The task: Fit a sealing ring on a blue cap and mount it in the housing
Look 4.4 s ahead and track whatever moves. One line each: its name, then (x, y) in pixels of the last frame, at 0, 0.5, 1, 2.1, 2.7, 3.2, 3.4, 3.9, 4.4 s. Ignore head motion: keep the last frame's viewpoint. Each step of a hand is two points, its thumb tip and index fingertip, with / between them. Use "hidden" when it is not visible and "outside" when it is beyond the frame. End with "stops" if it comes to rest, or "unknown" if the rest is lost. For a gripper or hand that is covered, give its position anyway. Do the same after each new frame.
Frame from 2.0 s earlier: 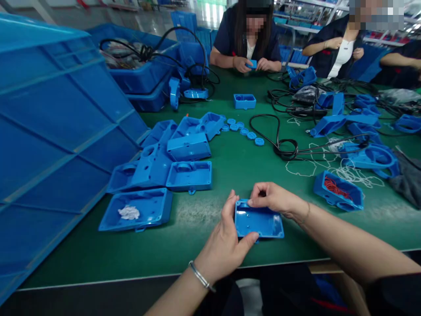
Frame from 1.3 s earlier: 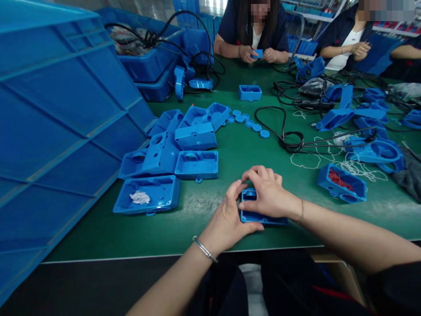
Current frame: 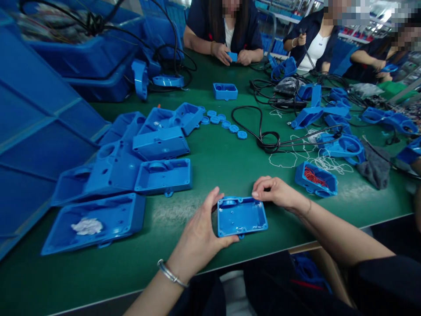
blue rectangular housing: (242, 217) (243, 218) (241, 211) (227, 92) (240, 91) stops
blue rectangular housing: (189, 117) (189, 117) (189, 117) (189, 117) (221, 160) (228, 215) (223, 199) (206, 194) (206, 194)
round blue cap: (242, 134) (242, 134) (242, 134) (242, 134) (242, 134) (242, 134) (248, 143) (274, 180) (270, 186)
left hand: (234, 238)/(216, 189) (235, 242)/(216, 189) (232, 233)/(209, 191) (221, 196)/(224, 183) (201, 180)/(186, 163) (229, 241)/(230, 191) (222, 215)/(219, 187) (273, 177)/(270, 174) (268, 182)/(267, 182)
right hand: (252, 197)/(259, 202) (222, 202)/(238, 200) (256, 241)/(255, 185) (215, 95)/(218, 86) (229, 171)/(232, 172) unknown

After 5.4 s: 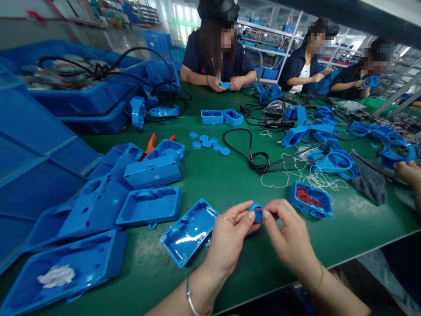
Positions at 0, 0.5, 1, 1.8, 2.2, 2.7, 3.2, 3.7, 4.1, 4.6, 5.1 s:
blue rectangular housing: (191, 232) (191, 232) (191, 232) (191, 232) (191, 232) (191, 232) (191, 232) (191, 232) (206, 248) (219, 243) (230, 253)
round blue cap: (256, 213) (256, 213) (260, 214) (257, 210) (256, 209) (262, 214) (273, 250) (248, 272) (260, 219) (241, 223) (243, 228)
red sealing ring: (259, 219) (257, 217) (261, 218) (257, 217) (256, 215) (261, 218) (258, 246) (254, 279) (261, 226) hidden hidden
left hand: (256, 214)/(254, 204) (253, 211)/(252, 206) (257, 215)/(259, 208) (258, 217)/(254, 201) (257, 215)/(252, 201) (259, 221)/(258, 206) (269, 256)/(277, 243) (222, 281)/(216, 268) (194, 267)/(216, 263) (226, 298)/(234, 217) (232, 295)/(236, 222)
right hand: (265, 216)/(263, 217) (265, 208)/(262, 210) (269, 212)/(269, 218) (268, 215)/(264, 212) (263, 220)/(264, 210) (272, 219)/(266, 205) (285, 243)/(273, 231) (258, 272)/(243, 253) (266, 220)/(260, 205) (244, 233)/(243, 211) (250, 241)/(237, 227)

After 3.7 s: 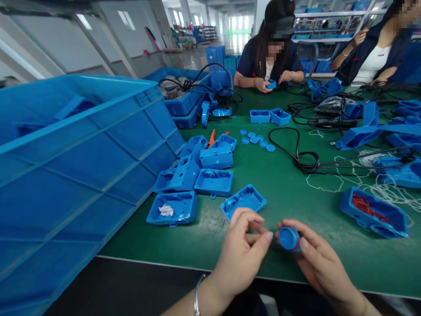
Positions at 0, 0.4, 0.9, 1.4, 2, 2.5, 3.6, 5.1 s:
blue rectangular housing: (243, 204) (252, 213) (262, 213) (272, 220) (266, 221) stops
round blue cap: (289, 238) (303, 202) (283, 204) (287, 204) (279, 205) stops
red sealing ring: (294, 245) (304, 209) hidden hidden (278, 205) stops
left hand: (268, 233)/(264, 224) (244, 222)/(260, 226) (266, 253)/(278, 196) (272, 252)/(281, 198) (259, 240)/(273, 204) stops
right hand: (299, 241)/(285, 224) (310, 204)/(304, 191) (286, 212)/(285, 195) (292, 218)/(282, 201) (281, 214)/(279, 200) (275, 215)/(277, 201) (277, 221)/(280, 207) (277, 218)/(280, 205)

